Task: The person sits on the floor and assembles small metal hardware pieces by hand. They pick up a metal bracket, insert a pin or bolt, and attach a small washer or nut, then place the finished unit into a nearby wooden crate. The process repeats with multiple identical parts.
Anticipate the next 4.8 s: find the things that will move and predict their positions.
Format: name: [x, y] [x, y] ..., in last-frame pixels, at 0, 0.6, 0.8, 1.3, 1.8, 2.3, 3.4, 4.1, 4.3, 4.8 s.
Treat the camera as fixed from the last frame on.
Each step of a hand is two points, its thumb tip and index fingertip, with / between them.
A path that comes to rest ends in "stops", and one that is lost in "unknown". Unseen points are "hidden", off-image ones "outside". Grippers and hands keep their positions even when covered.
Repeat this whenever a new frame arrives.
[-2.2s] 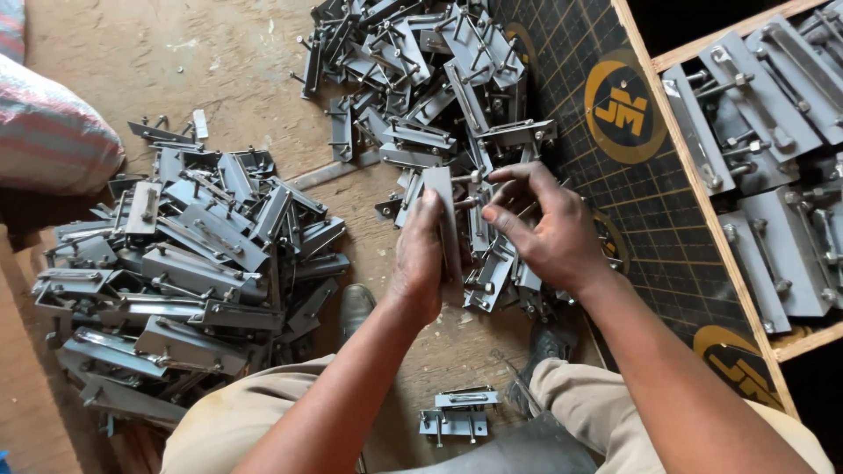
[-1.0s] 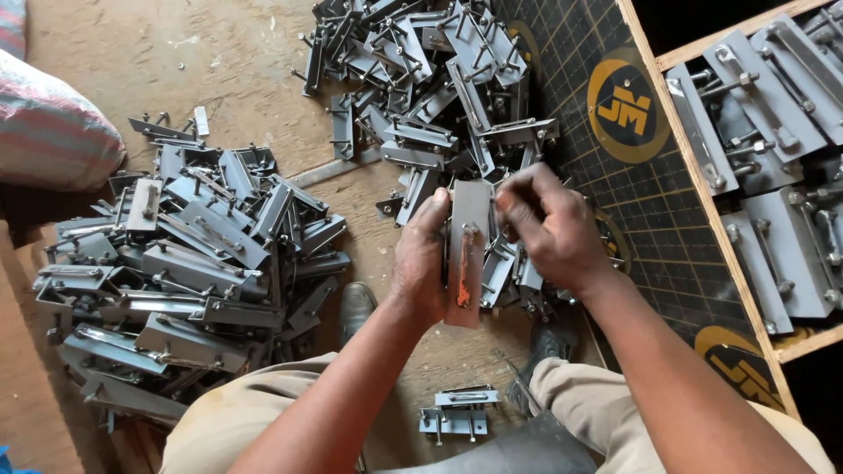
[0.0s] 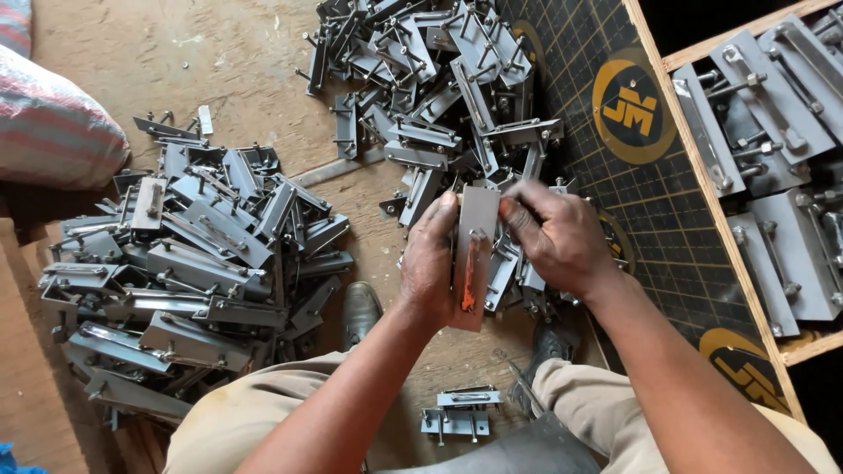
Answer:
gray metal angle bracket with bolts: [473, 257] [475, 261] [471, 256] [476, 260] [432, 228] [416, 229] [419, 228] [415, 226] [421, 231] [422, 229]
left hand: [466, 191]/[478, 188] [463, 200]/[475, 195] [458, 193]/[474, 190] [462, 197]/[474, 202] [396, 168]/[430, 188] [376, 187]/[406, 193] [379, 192]/[408, 193] [372, 188]/[403, 190] [379, 191]/[409, 193] [383, 186]/[415, 194]
right hand: [502, 209]/[503, 205] [517, 186]/[511, 232] [506, 200]/[502, 207] [511, 189]/[508, 226] [477, 259]/[475, 255] [472, 247]/[477, 266] [464, 262]/[476, 276] [461, 264]/[481, 275] [465, 268]/[492, 279] [472, 252]/[475, 267]

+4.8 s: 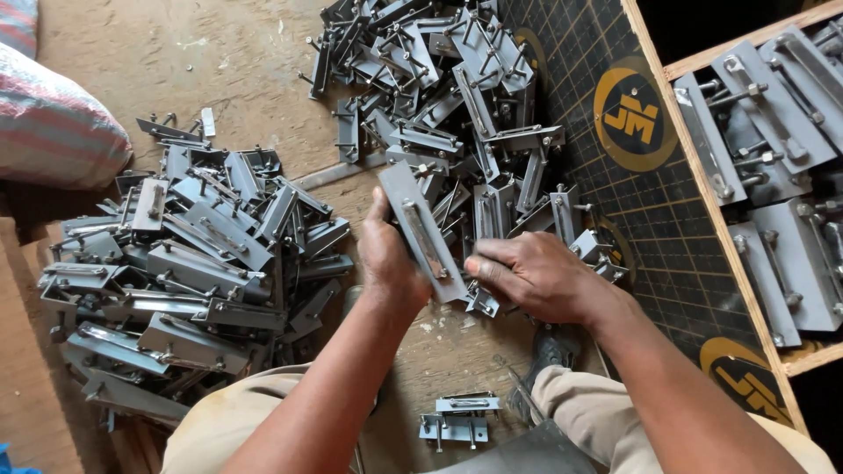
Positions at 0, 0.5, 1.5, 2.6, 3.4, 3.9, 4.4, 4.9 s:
gray metal angle bracket with bolts: [423, 233] [423, 232] [423, 228] [449, 238] [407, 211] [95, 123] [138, 152] [138, 152]
left hand: [384, 190]/[416, 198] [385, 183]/[421, 191] [385, 183]/[414, 194] [389, 188]/[421, 196] [329, 162]/[341, 174] [86, 142]/[150, 165] [61, 174]/[119, 189] [244, 137]/[275, 149]
right hand: [472, 257]/[475, 272] [470, 260]/[489, 282] [465, 266]/[472, 283] [467, 257]/[481, 292] [345, 196]/[322, 189] [80, 216]/[32, 220] [136, 166]/[148, 173] [398, 236]/[398, 237]

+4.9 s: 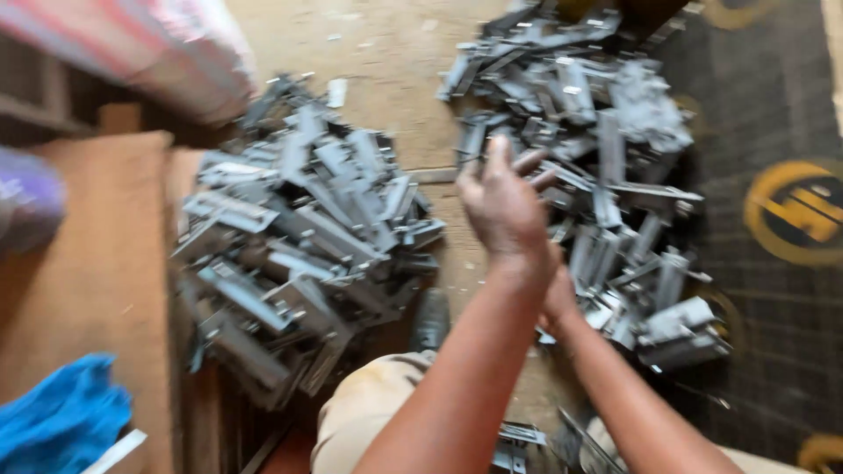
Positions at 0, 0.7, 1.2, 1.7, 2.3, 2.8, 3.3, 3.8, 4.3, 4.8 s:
gray metal angle bracket with bolts: hidden hidden [648, 285] [720, 236] [648, 259] [656, 273] [667, 302] [692, 319] [680, 308] [680, 307]
left hand: [499, 137]/[493, 151] [566, 164]/[555, 180] [590, 165]/[579, 182] [758, 213]/[676, 213] [667, 234]/[648, 228] [674, 224]/[656, 234] [705, 259]/[691, 267] [730, 296]/[715, 293] [725, 273]/[704, 278] [720, 272]/[707, 271]
right hand: [517, 255]/[513, 256] [637, 279]/[643, 297] [649, 273]/[643, 277] [706, 290]/[689, 280] [725, 306]/[707, 279] [721, 303]/[703, 294] [742, 266]/[699, 301] [751, 274]/[728, 304] [750, 274]/[715, 291] [732, 283]/[726, 289]

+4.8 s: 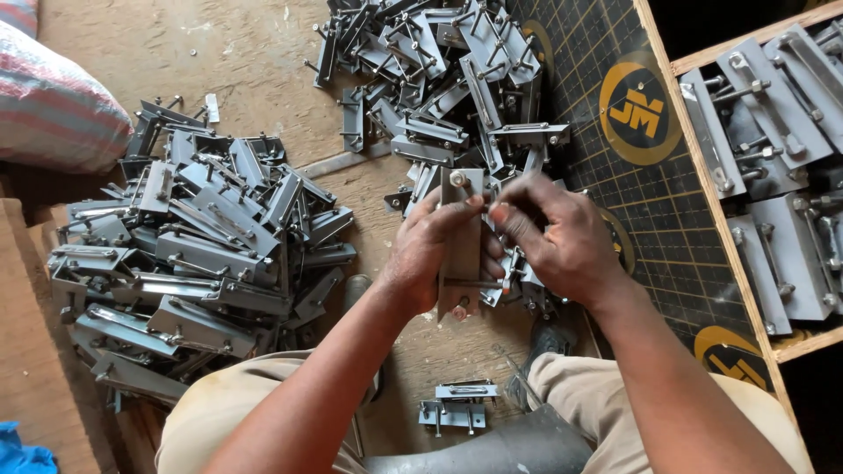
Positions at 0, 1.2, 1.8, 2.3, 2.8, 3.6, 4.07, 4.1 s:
gray metal angle bracket with bolts: [461, 242] [427, 220] [428, 224] [432, 227] [434, 228] [457, 239] [470, 253] [470, 253]
left hand: [482, 199]/[486, 200] [432, 175]/[437, 179] [436, 178]/[441, 183] [439, 182]/[442, 188] [446, 180]/[447, 188] [443, 181]/[447, 187] [469, 189]/[474, 194] [469, 189]/[474, 195]
right hand: [496, 207]/[500, 214] [468, 231]/[499, 269] [463, 261]/[481, 258] [463, 254]/[485, 255] [466, 252]/[502, 273] [505, 201]/[504, 203] [519, 191]/[503, 215] [520, 192]/[503, 213]

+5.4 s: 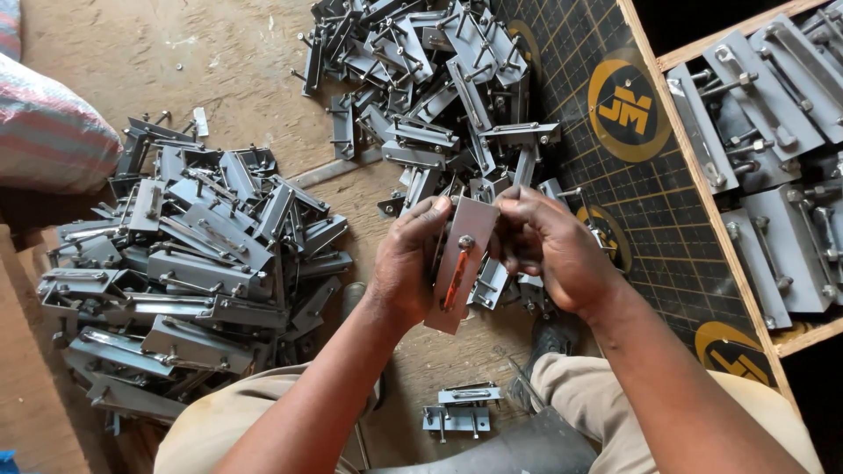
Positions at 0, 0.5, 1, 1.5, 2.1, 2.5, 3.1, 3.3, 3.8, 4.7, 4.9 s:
gray metal angle bracket with bolts: [461, 265] [461, 260] [465, 259] [472, 262] [493, 257] [509, 245] [489, 172] [474, 176] [463, 193] [449, 199] [423, 192]
left hand: [453, 203]/[456, 211] [462, 208]/[471, 214] [469, 210]/[477, 218] [478, 214]/[484, 222] [507, 207]/[510, 217] [536, 189]/[537, 208] [492, 135]/[468, 134] [470, 135]/[437, 145] [459, 145]/[455, 152] [441, 150]/[457, 153] [402, 156]/[427, 157]
right hand: [505, 202]/[495, 219] [502, 209]/[498, 225] [500, 199]/[500, 229] [510, 205]/[507, 229] [533, 205]/[528, 232] [564, 175]/[567, 233] [541, 227]/[532, 202] [533, 229]/[516, 217] [512, 223]/[522, 270] [512, 227]/[486, 241] [508, 235]/[471, 218]

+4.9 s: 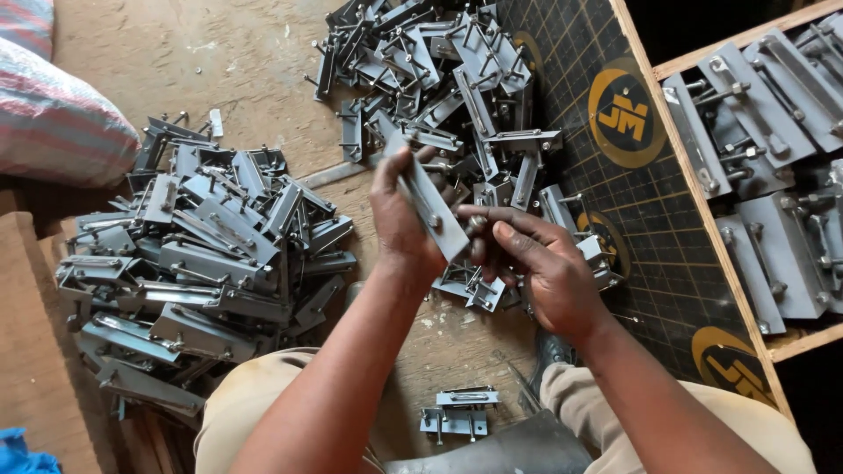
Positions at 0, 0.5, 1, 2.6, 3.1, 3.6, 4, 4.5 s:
gray metal angle bracket with bolts: [423, 188] [407, 191] [401, 188] [404, 139] [102, 168] [91, 199] stops
left hand: [404, 152]/[427, 154] [383, 149]/[411, 147] [371, 147]/[398, 142] [426, 213]/[427, 233] unknown
right hand: [500, 226]/[467, 211] [500, 261]/[465, 209] [525, 250]/[486, 232] [361, 164]/[370, 154] [38, 143]/[25, 125] [307, 155]/[308, 137] [437, 173]/[447, 157] [429, 155]/[441, 154]

